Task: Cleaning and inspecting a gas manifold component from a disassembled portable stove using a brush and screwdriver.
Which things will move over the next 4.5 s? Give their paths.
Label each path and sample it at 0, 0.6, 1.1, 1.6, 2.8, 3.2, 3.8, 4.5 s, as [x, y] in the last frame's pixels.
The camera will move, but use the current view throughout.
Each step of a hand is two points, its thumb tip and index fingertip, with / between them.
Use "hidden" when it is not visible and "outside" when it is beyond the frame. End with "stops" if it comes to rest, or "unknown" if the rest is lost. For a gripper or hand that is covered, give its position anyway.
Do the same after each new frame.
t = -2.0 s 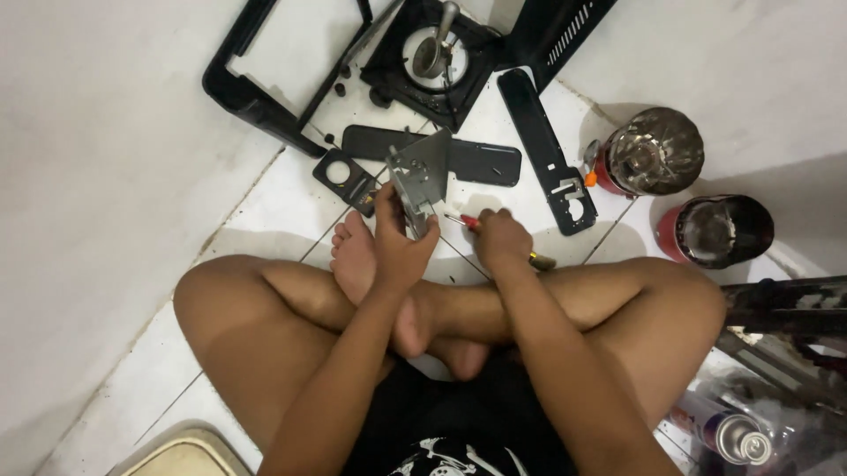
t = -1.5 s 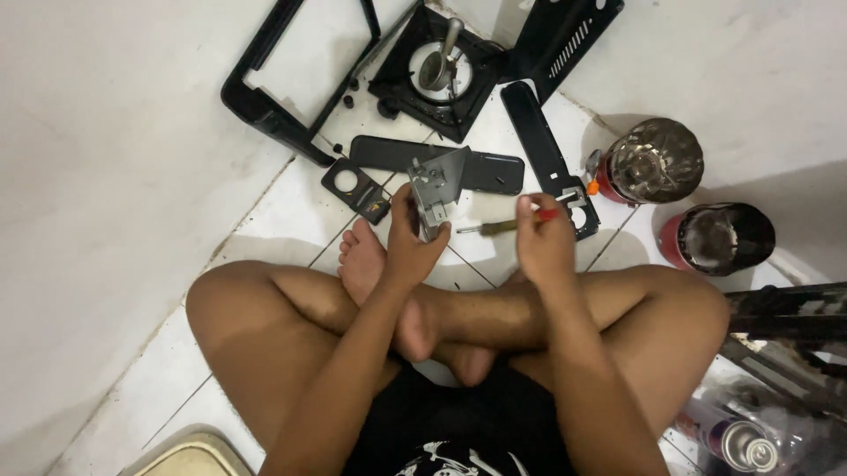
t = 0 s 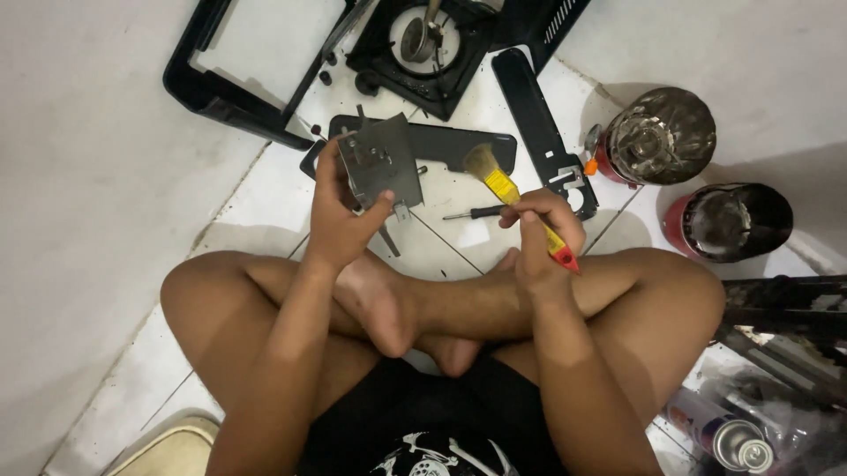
gray metal manifold bracket: [380, 163] [415, 177] [419, 183] [421, 187] [424, 191] [424, 186] [432, 193] [430, 191]
yellow paintbrush with red tip: [521, 208] [513, 210] [466, 235] [448, 230] [452, 220] [469, 233] [464, 232] [471, 218]
left hand: [390, 200]/[351, 143] [426, 216]/[392, 150] [429, 220]/[399, 159] [431, 217]/[403, 159] [434, 220]/[410, 163] [434, 222]/[407, 165] [435, 232]/[419, 174] [434, 228]/[417, 167]
right hand: [528, 207]/[515, 212] [520, 211]/[506, 217] [464, 252]/[453, 241] [441, 252]/[431, 237] [456, 230]/[441, 236] [453, 210]/[443, 216] [461, 186]/[447, 196] [446, 181]/[445, 212]

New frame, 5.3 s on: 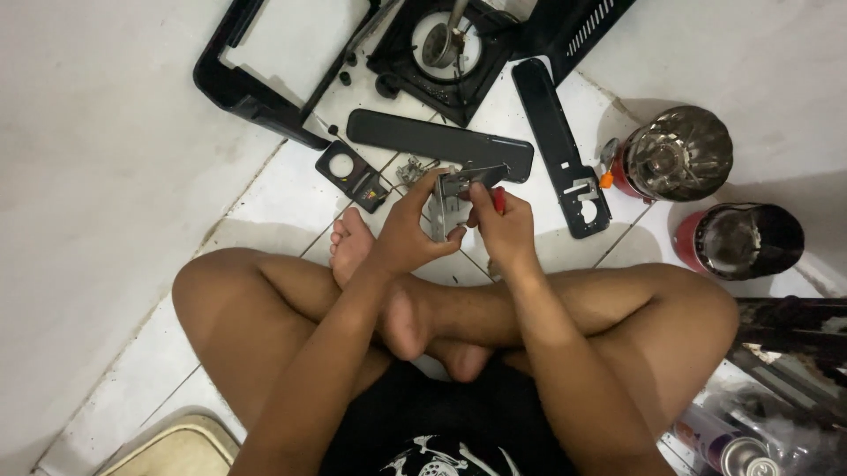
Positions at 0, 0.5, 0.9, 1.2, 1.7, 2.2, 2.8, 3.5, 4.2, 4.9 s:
right hand: [472, 181]/[466, 217] [472, 180]/[463, 216] [491, 189]/[468, 195] [477, 182]/[467, 214] [479, 188]/[468, 208] [487, 189]/[470, 199] [475, 182]/[464, 216] [481, 183]/[468, 217] [493, 186]/[468, 199] [479, 191]/[464, 213]

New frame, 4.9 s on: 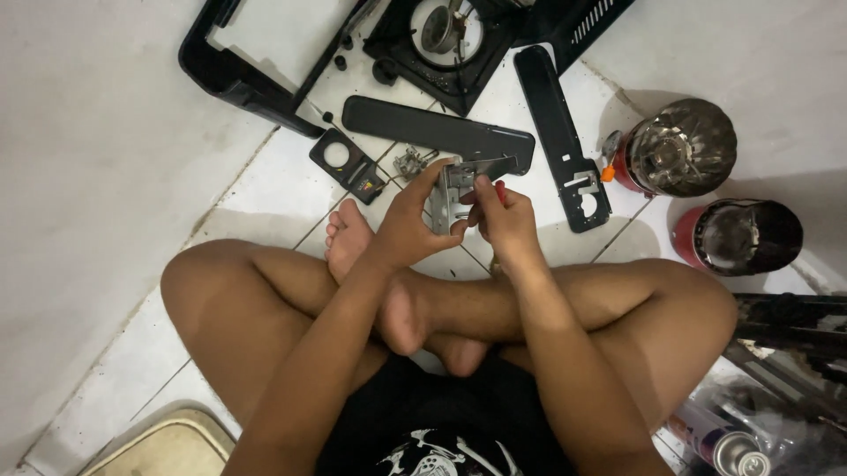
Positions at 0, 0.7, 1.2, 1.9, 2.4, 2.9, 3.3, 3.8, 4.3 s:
right hand: [482, 181]/[466, 203] [493, 181]/[476, 195] [483, 180]/[461, 200] [521, 185]/[497, 187] [498, 236]/[483, 225] [505, 234]/[488, 234] [522, 253]/[501, 237] [499, 239]/[481, 232] [503, 236]/[482, 228]

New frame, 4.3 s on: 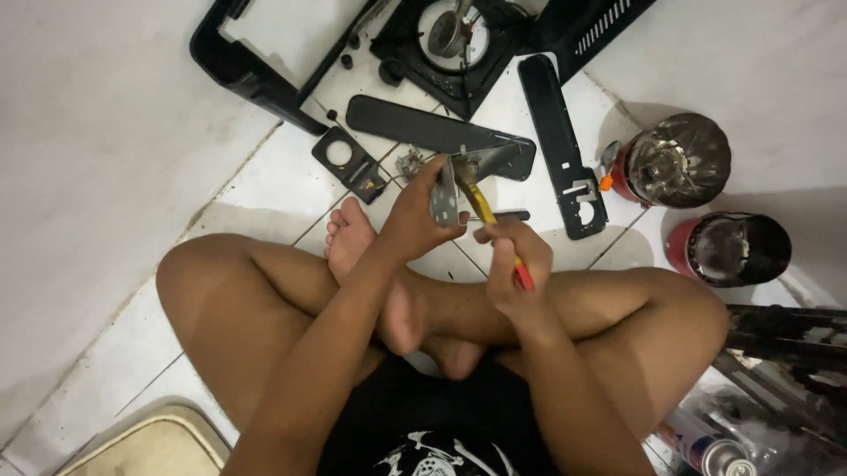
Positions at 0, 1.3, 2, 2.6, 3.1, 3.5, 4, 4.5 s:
gray metal manifold bracket: [461, 177] [461, 175] [464, 175] [463, 175] [468, 167] [495, 160] [481, 162] [478, 166]
yellow paintbrush with red tip: [494, 227] [482, 233] [542, 220] [572, 216] [610, 211] [576, 219] [512, 200] [511, 198]
left hand: [469, 216]/[445, 154] [469, 215]/[452, 155] [468, 213]/[446, 155] [462, 210]/[447, 141] [476, 198]/[449, 113] [510, 160]/[524, 131] [507, 141]/[510, 141] [488, 123]/[496, 121]
right hand: [505, 238]/[484, 230] [488, 249]/[470, 229] [523, 275]/[511, 230] [617, 233]/[600, 201] [695, 220]/[673, 193] [614, 192]/[617, 178] [492, 175]/[487, 162] [492, 172]/[487, 164]

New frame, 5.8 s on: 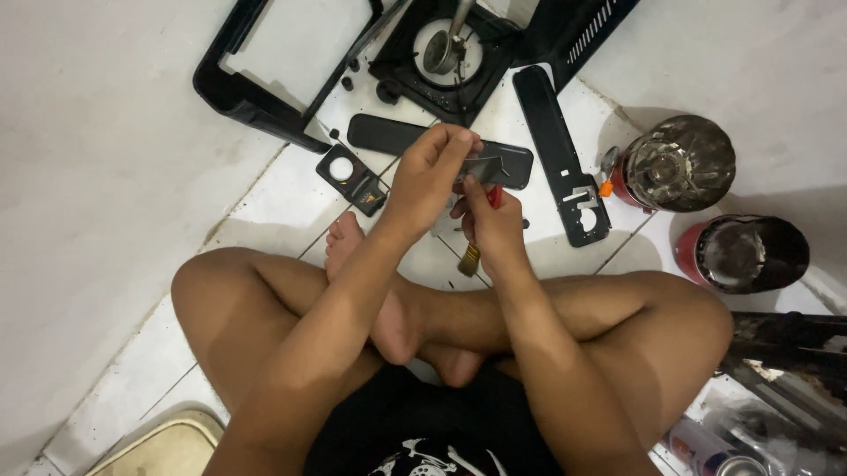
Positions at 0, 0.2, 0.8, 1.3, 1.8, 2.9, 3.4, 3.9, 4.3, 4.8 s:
left hand: [463, 137]/[480, 144] [464, 137]/[481, 140] [469, 151]/[478, 154] [491, 164]/[491, 167] [484, 155]/[482, 145] [460, 152]/[478, 136] [503, 163]/[485, 154] [484, 154]/[486, 150] [463, 146]/[483, 131] [445, 154]/[466, 122]
right hand: [471, 179]/[456, 193] [471, 179]/[457, 191] [472, 180]/[458, 190] [463, 188]/[455, 205] [467, 189]/[460, 211] [473, 186]/[457, 196] [470, 189]/[460, 211] [469, 186]/[461, 209] [474, 182]/[458, 196] [473, 182]/[457, 193]

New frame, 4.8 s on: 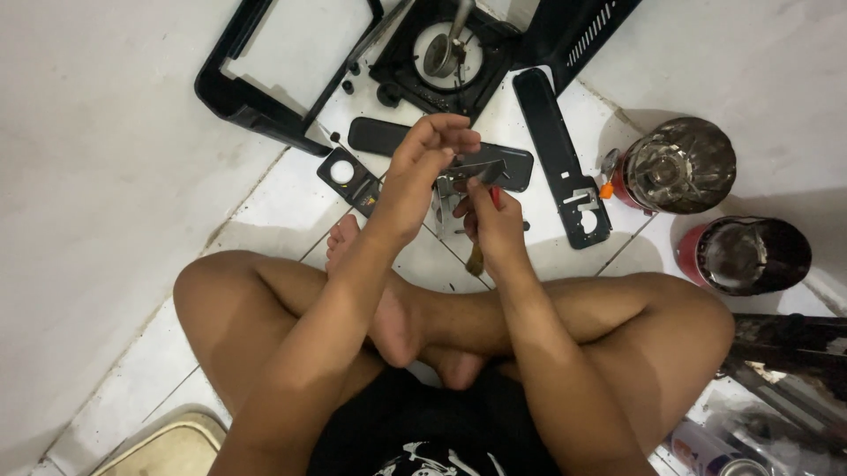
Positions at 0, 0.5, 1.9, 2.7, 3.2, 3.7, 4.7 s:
gray metal manifold bracket: [463, 184] [471, 182] [466, 191] [448, 221] [448, 221] [448, 221] [480, 151]
yellow paintbrush with red tip: [486, 233] [482, 236] [494, 234] [623, 353] outside [739, 452] [517, 187]
left hand: [446, 154]/[467, 122] [480, 168]/[486, 138] [465, 150]/[481, 144] [310, 248]/[302, 210] unknown
right hand: [474, 182]/[458, 193] [471, 185]/[460, 203] [487, 230]/[481, 235] [601, 378]/[607, 350] outside outside/[712, 445] [525, 187]/[504, 188]

